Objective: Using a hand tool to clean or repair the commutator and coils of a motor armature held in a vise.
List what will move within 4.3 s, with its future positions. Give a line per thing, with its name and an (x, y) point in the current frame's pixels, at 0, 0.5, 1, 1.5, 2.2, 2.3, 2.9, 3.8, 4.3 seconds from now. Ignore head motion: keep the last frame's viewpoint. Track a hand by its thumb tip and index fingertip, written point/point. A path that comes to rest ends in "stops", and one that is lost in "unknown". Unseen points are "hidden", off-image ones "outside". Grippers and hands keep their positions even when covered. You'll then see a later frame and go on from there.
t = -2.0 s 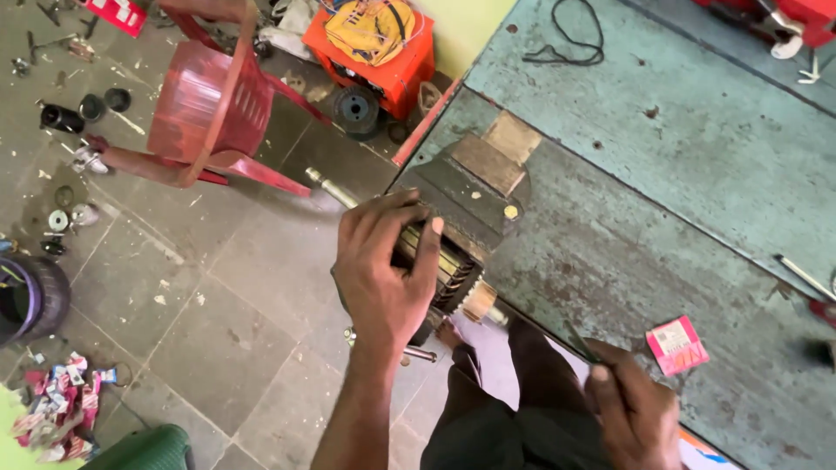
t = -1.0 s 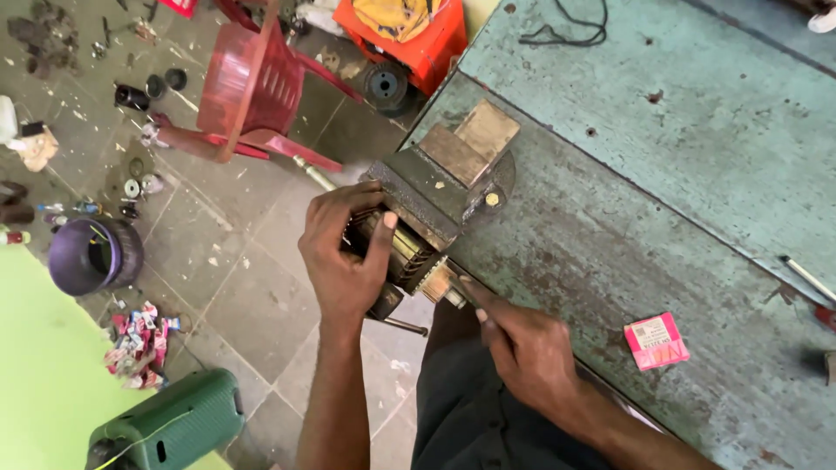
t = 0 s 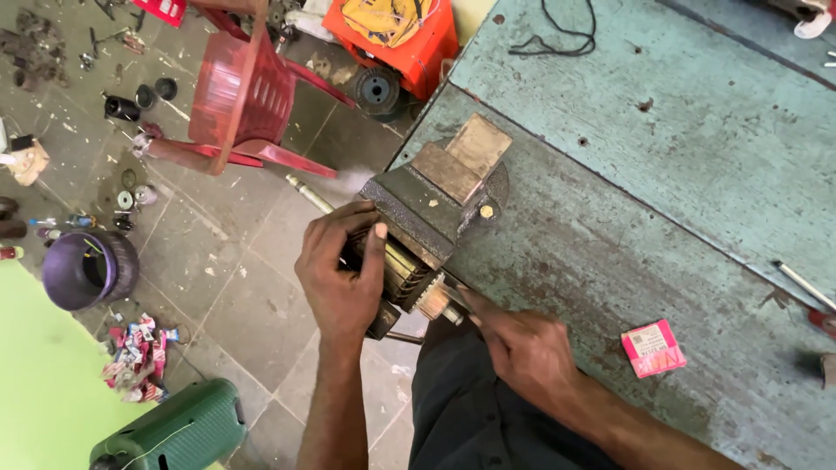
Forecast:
right hand: (487, 327)/(469, 290) (480, 317)/(453, 287) (475, 317)/(454, 289) (475, 321)/(459, 293) (464, 313)/(457, 288) (472, 316)/(465, 287) (468, 313)/(462, 288) (483, 316)/(463, 286) (479, 310)/(460, 284)

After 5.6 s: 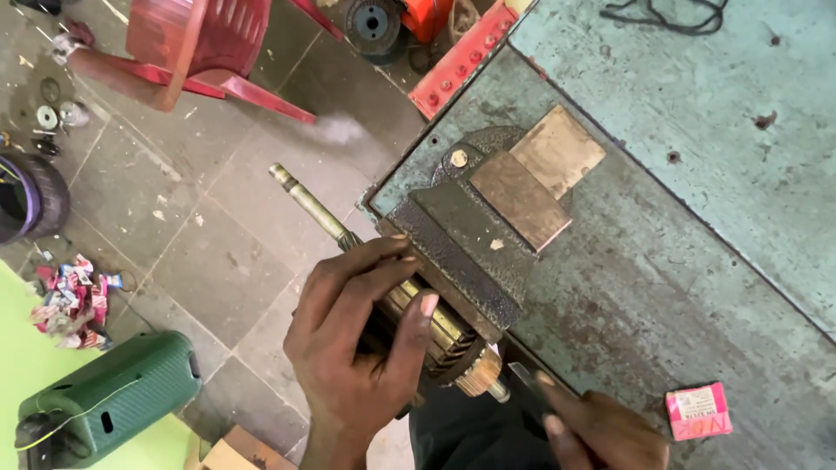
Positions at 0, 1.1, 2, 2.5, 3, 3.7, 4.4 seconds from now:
motor armature: (425, 317) (402, 353) (397, 352) (403, 353) (401, 352) (397, 356) (396, 358)
red-handled blade tool: (536, 388) (501, 382) (481, 362) (480, 371) (488, 376) stops
left hand: (425, 293)/(405, 263) (404, 301)/(386, 288) (403, 305)/(383, 290) (407, 304)/(383, 291) (407, 304)/(384, 291) (402, 309)/(380, 294) (398, 307)/(377, 295)
right hand: (556, 416)/(551, 383) (533, 404)/(507, 378) (519, 393)/(488, 362) (515, 395)/(484, 369) (520, 401)/(492, 375) (520, 396)/(494, 374) (514, 393)/(496, 373)

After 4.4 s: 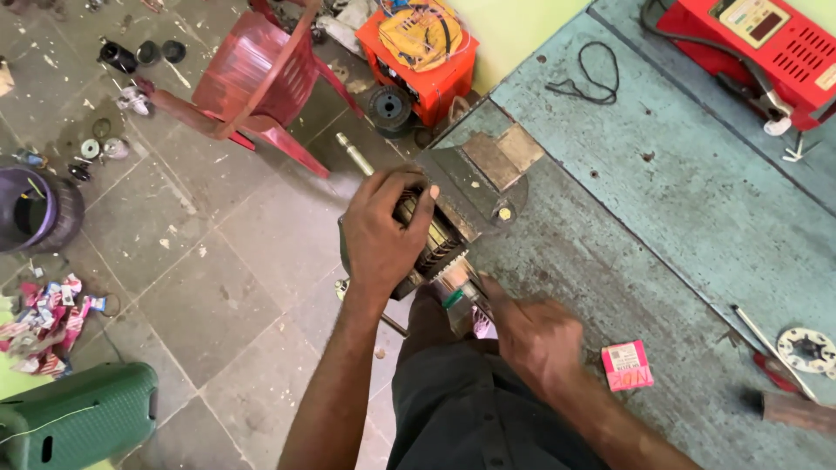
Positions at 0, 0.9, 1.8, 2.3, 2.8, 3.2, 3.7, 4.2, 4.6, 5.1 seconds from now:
motor armature: (425, 231) (427, 230) (426, 232) (423, 228) (424, 224) (426, 220) (434, 209) (435, 204) (434, 211) (435, 223)
red-handled blade tool: (482, 289) (478, 279) (478, 279) (482, 287) (474, 272) (485, 294) (574, 293) (494, 307) (486, 288) (476, 281)
left hand: (433, 191)/(420, 181) (439, 191)/(425, 182) (436, 192)/(423, 184) (435, 189)/(421, 180) (434, 188)/(424, 176) (434, 187)/(426, 175) (440, 189)/(430, 171) (438, 182)/(428, 165) (436, 180)/(427, 169) (437, 182)/(428, 173)
right hand: (499, 305)/(488, 276) (487, 293)/(481, 261) (486, 294)/(480, 265) (498, 307)/(489, 272) (495, 297)/(481, 269) (506, 322)/(490, 289) (565, 305)/(581, 270) (499, 325)/(501, 291) (501, 314)/(494, 282) (491, 309)/(484, 283)

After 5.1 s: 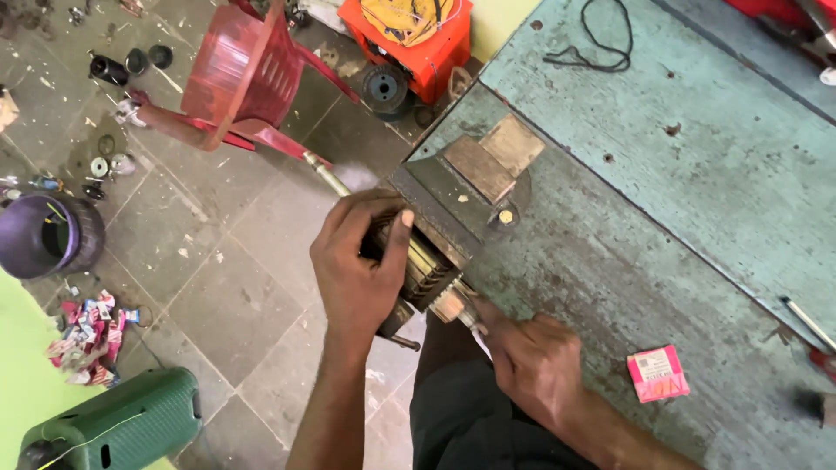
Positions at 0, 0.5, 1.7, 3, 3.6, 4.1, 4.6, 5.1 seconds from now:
red-handled blade tool: (473, 307) (475, 313) (566, 296) (566, 296) (566, 296) (591, 280) (508, 345) (492, 345)
metal vise handle: (397, 341) (397, 341) (397, 341) (390, 372) (386, 336) (401, 330) (413, 387) (413, 387)
left hand: (406, 214)/(395, 204) (406, 219)/(393, 207) (285, 310)/(280, 294) (376, 360)/(401, 389) (411, 328)/(429, 342) (427, 314)/(432, 318) (420, 348)/(334, 310) (452, 345)/(377, 277)
right hand: (494, 333)/(482, 308) (496, 334)/(482, 305) (492, 312)/(475, 313) (454, 304)/(447, 301) (469, 321)/(468, 295) (599, 297)/(606, 283) (510, 352)/(516, 336) (494, 356)/(512, 364)

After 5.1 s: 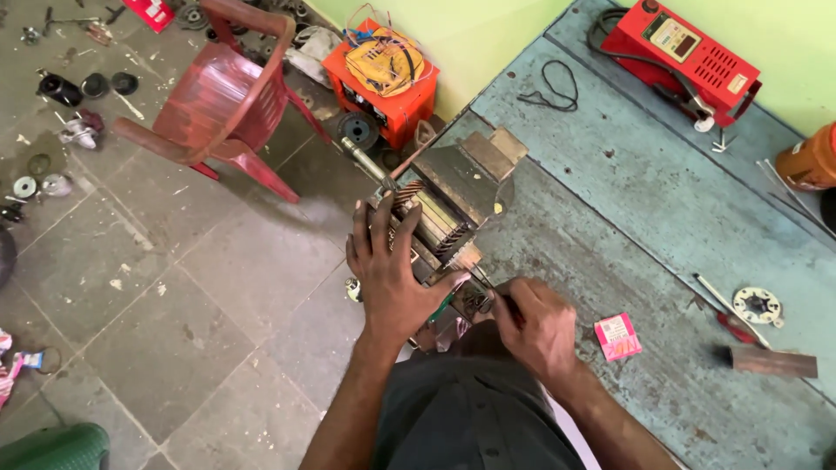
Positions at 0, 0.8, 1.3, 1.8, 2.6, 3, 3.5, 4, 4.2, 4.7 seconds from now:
left hand: (469, 274)/(416, 207) (475, 272)/(419, 207) (474, 271)/(408, 205) (475, 277)/(402, 195) (474, 278)/(402, 192) (474, 279)/(405, 191) stops
right hand: (496, 294)/(512, 299) (494, 282)/(504, 282) (497, 286)/(505, 285) (503, 293)/(511, 292) (492, 290)/(505, 291) (493, 289)/(506, 294) (497, 301)/(497, 294) (499, 298)/(506, 303) stops

